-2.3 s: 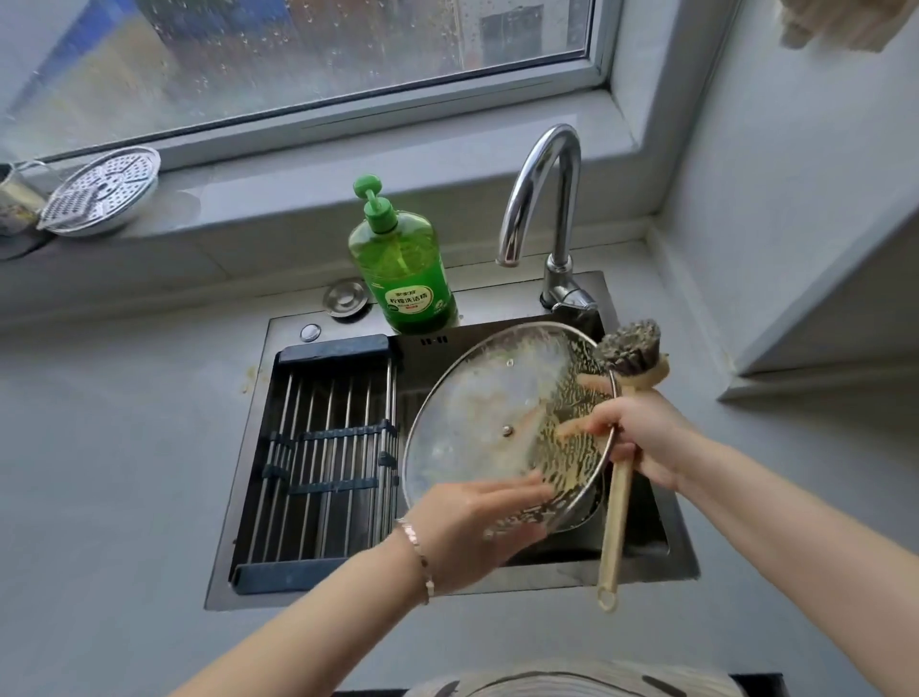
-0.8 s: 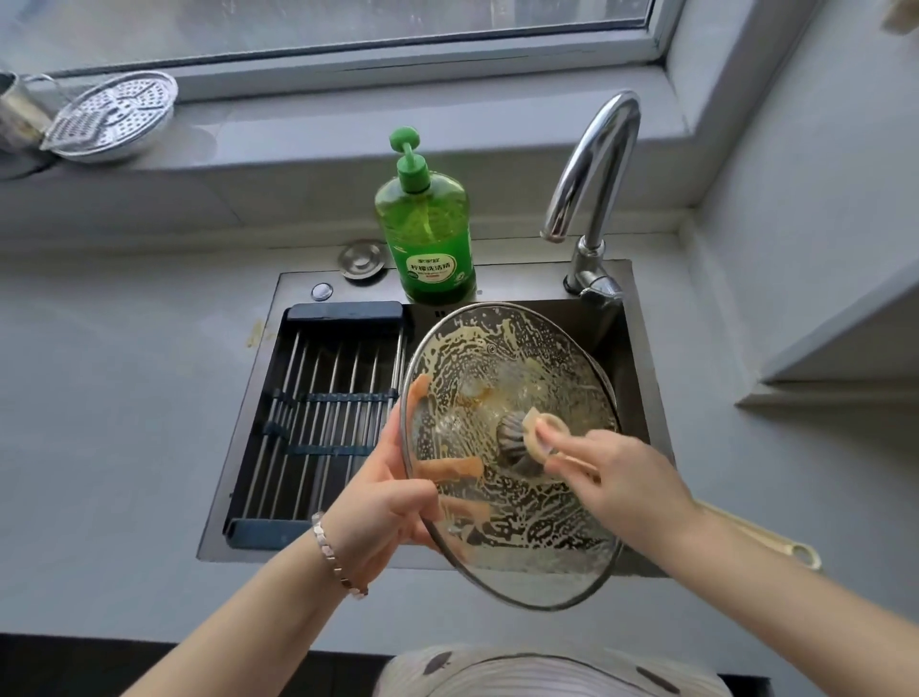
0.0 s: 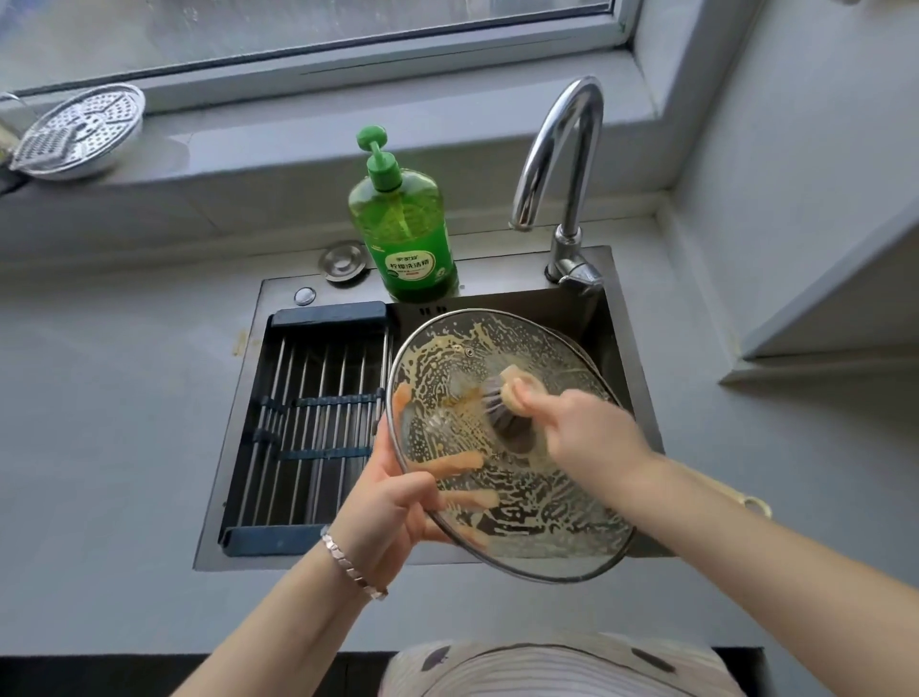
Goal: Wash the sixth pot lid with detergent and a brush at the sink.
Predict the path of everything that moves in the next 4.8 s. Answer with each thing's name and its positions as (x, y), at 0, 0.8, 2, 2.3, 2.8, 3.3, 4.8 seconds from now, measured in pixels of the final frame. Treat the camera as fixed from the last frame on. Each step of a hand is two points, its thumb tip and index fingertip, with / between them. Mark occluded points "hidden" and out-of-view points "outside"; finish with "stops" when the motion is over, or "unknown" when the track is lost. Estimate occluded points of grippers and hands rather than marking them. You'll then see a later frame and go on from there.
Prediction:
large glass pot lid: (511, 444) (535, 463) (491, 429) (482, 432) (474, 428) (468, 439) (482, 400)
long-handled dish brush: (610, 446) (537, 440) (557, 451) (567, 475) (579, 494) (606, 539) (614, 460)
left hand: (448, 507)/(430, 382) (448, 519)/(456, 399) (424, 499)/(419, 374) (414, 498)/(413, 384) (395, 499)/(392, 375) (398, 492)/(396, 381) (364, 409)/(418, 389)
right hand: (542, 403)/(506, 369) (468, 394)/(436, 355) (499, 416)/(469, 374) (504, 436)/(464, 398) (509, 465)/(472, 436) (528, 534)/(487, 503) (573, 417)/(571, 413)

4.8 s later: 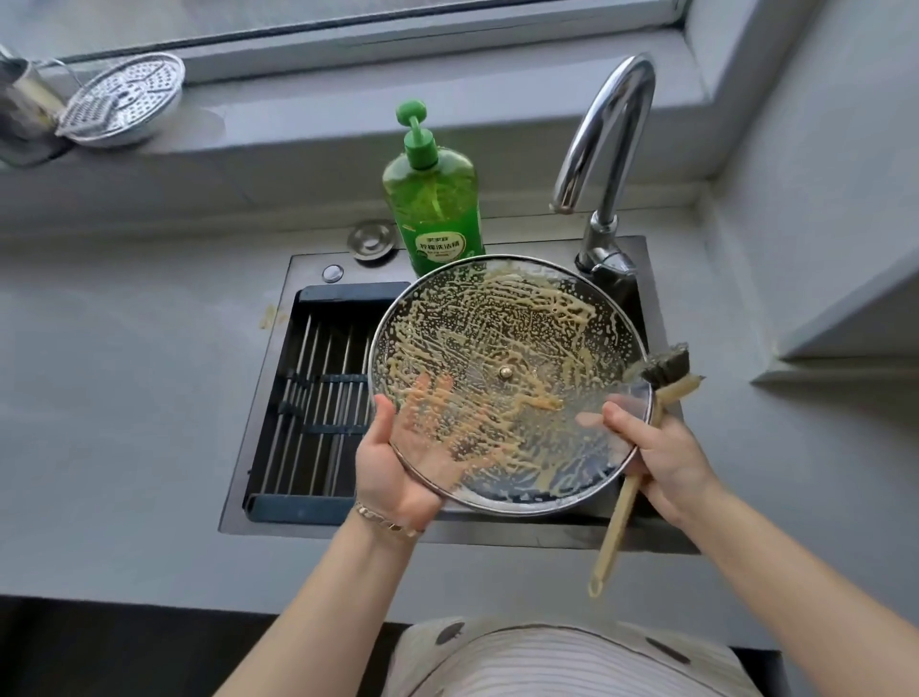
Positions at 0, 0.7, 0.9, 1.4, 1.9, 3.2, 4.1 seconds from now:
large glass pot lid: (510, 384) (537, 395) (556, 428) (523, 421) (534, 414) (494, 413) (516, 440)
long-handled dish brush: (642, 453) (603, 476) (596, 490) (647, 462) (643, 468) (664, 520) (673, 465)
left hand: (393, 385)/(446, 369) (400, 372)/(457, 361) (424, 389)/(476, 388) (403, 389)/(454, 394) (417, 380)/(461, 393) (402, 385)/(417, 398) (433, 399)/(437, 419)
right hand: (601, 407)/(600, 402) (490, 463)/(467, 413) (484, 475)/(462, 432) (526, 443)/(512, 396) (575, 477)/(545, 394) (570, 481)/(528, 459) (598, 417)/(569, 398)

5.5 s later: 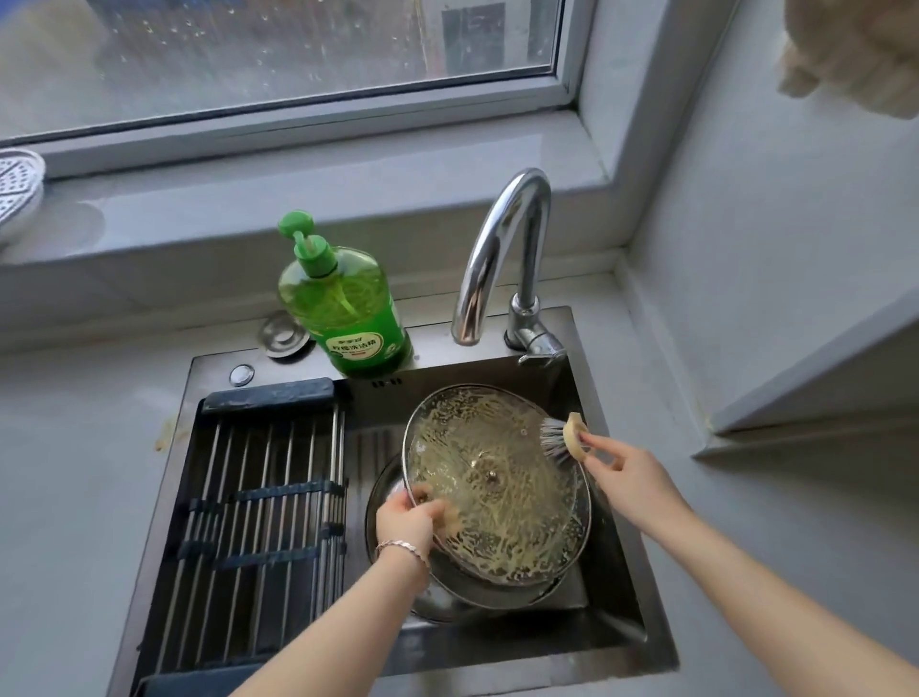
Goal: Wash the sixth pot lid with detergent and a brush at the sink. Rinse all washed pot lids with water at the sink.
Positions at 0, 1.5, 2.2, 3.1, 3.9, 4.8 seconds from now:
large glass pot lid: (495, 484) (488, 522) (474, 579) (474, 579) (474, 579) (465, 511)
long-handled dish brush: (610, 464) (547, 385) (518, 511) (511, 535) (492, 498) (589, 515)
left hand: (442, 513)/(435, 496) (444, 441)/(442, 419) (467, 408)/(478, 423) (473, 420)/(477, 426) (375, 462)/(381, 435) (418, 453)/(431, 485)
right hand: (584, 448)/(574, 425) (532, 381)/(523, 366) (471, 447)/(462, 414) (466, 461)/(447, 436) (463, 472)/(455, 431) (568, 505)/(552, 473)

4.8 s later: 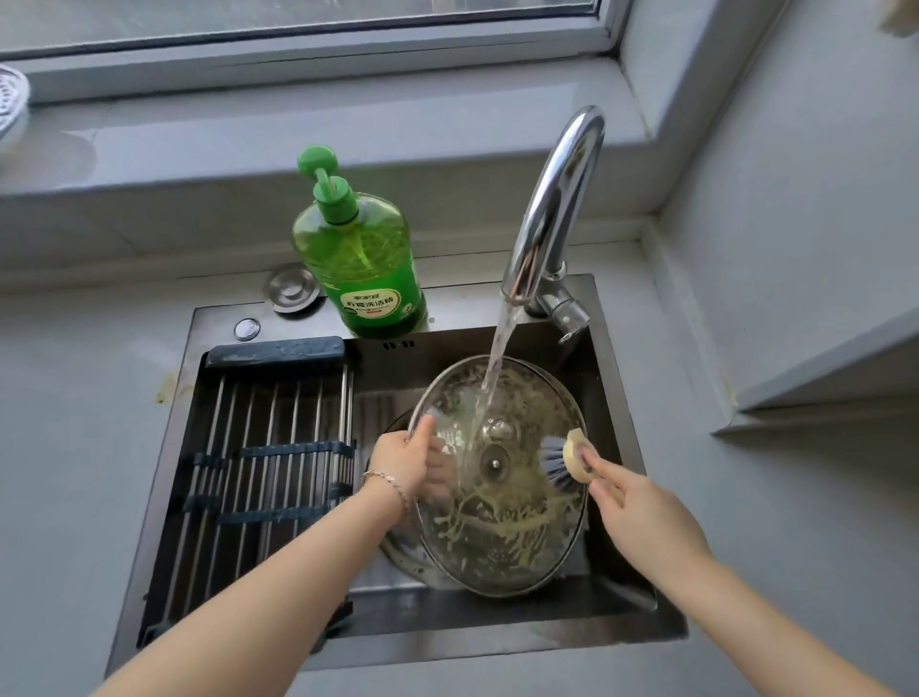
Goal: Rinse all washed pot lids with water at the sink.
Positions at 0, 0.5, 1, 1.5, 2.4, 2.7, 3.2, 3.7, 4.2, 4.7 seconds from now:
large glass pot lid: (498, 476) (471, 525) (456, 545) (415, 553) (469, 682) (504, 583) (449, 582) (470, 566) (472, 575) (455, 607)
long-handled dish brush: (610, 486) (556, 492) (534, 534) (584, 469) (568, 463) (567, 421) (594, 404) (556, 445) (565, 406) (562, 388)
left hand: (434, 417)/(447, 449) (374, 477)/(400, 498) (387, 490)/(400, 501) (346, 510)/(350, 487) (428, 475)/(412, 456) (503, 509)/(488, 475) (383, 405)/(427, 452) (386, 369)/(431, 428) (410, 398)/(447, 440) (386, 411)/(426, 453)
right hand: (590, 476)/(573, 443) (494, 460)/(463, 445) (465, 506)/(426, 478) (534, 440)/(503, 414) (519, 474)/(502, 478) (526, 438)/(511, 450) (561, 390)/(560, 335) (499, 397)/(464, 360) (498, 365)/(460, 338) (534, 380)/(524, 356)

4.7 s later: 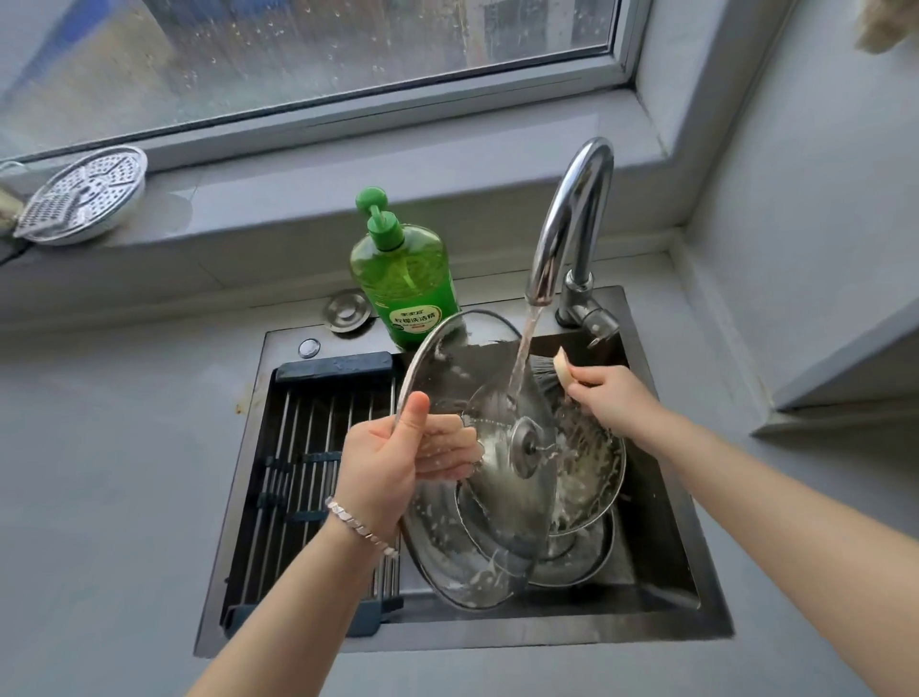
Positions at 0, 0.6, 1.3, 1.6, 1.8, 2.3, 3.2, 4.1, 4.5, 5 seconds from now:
large glass pot lid: (478, 458) (478, 445) (434, 420) (423, 419) (457, 453) (530, 466) (530, 497) (563, 481) (487, 509) (410, 460)
long-handled dish brush: (592, 388) (556, 437) (580, 504) (586, 505) (641, 512) (662, 416) (627, 530) (685, 400) (624, 454) (509, 488)
left hand: (432, 397)/(466, 436) (414, 373)/(458, 409) (359, 376)/(400, 399) (339, 379)/(383, 400) (323, 403)/(374, 420) (422, 472)/(445, 486) (372, 403)/(377, 462) (463, 480)/(490, 495) (391, 486)/(405, 469) (369, 439)/(378, 440)
right hand: (564, 381)/(555, 361) (520, 413)/(496, 368) (559, 493)/(542, 445) (566, 493)/(556, 443) (617, 427)/(603, 459) (598, 383)/(604, 394) (584, 476)/(592, 473) (619, 383)/(614, 372) (594, 455)/(594, 465) (467, 521)/(481, 500)

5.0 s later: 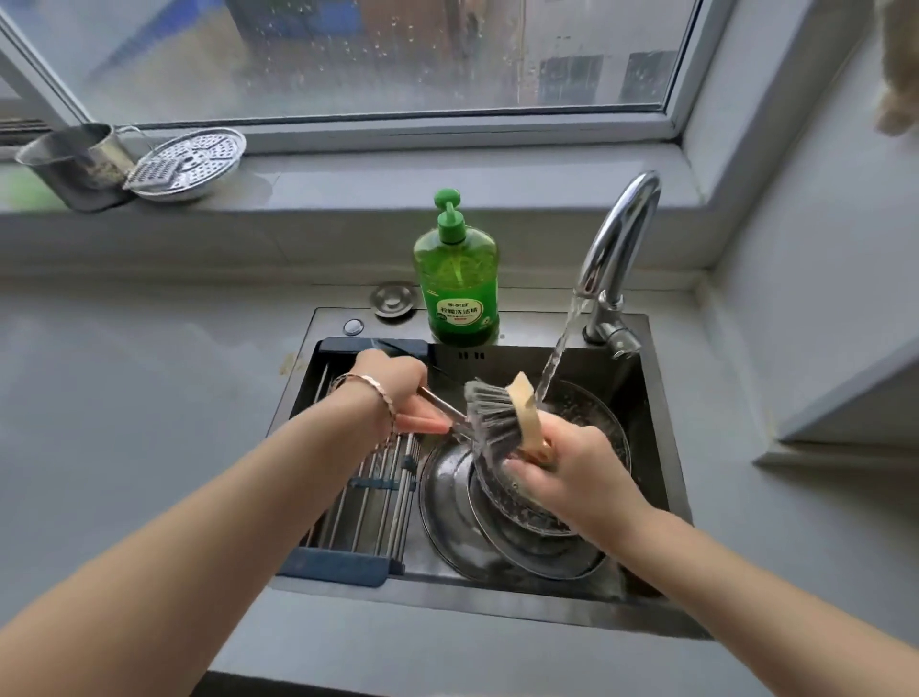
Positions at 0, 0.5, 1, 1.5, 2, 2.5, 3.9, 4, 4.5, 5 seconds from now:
large glass pot lid: (452, 414) (472, 426) (488, 432) (549, 445) (412, 418) (378, 441) (381, 450) stops
long-handled dish brush: (538, 446) (546, 379) (574, 414) (662, 456) (498, 420) (450, 461) (644, 520) (640, 517) (665, 502) (594, 446)
small glass pot lid: (557, 454) (557, 454) (557, 454) (557, 454) (557, 454) (557, 454) (548, 454) (554, 453) (546, 435) (503, 428)
left hand: (421, 390)/(426, 395) (444, 467)/(428, 448) (438, 432)/(436, 451) (506, 428)/(493, 457) (373, 390)/(366, 431) (343, 417)/(348, 422) (512, 458)/(520, 466) (514, 444)/(520, 461) (518, 418)/(517, 431) (438, 393)/(459, 399)
right hand: (497, 469)/(512, 453) (492, 376)/(530, 355) (531, 387)/(569, 382) (623, 415)/(674, 420) (463, 395)/(485, 391) (431, 437)/(420, 446) (643, 529)/(625, 537) (639, 527)/(621, 534) (641, 512)/(644, 517) (561, 422)/(561, 383)

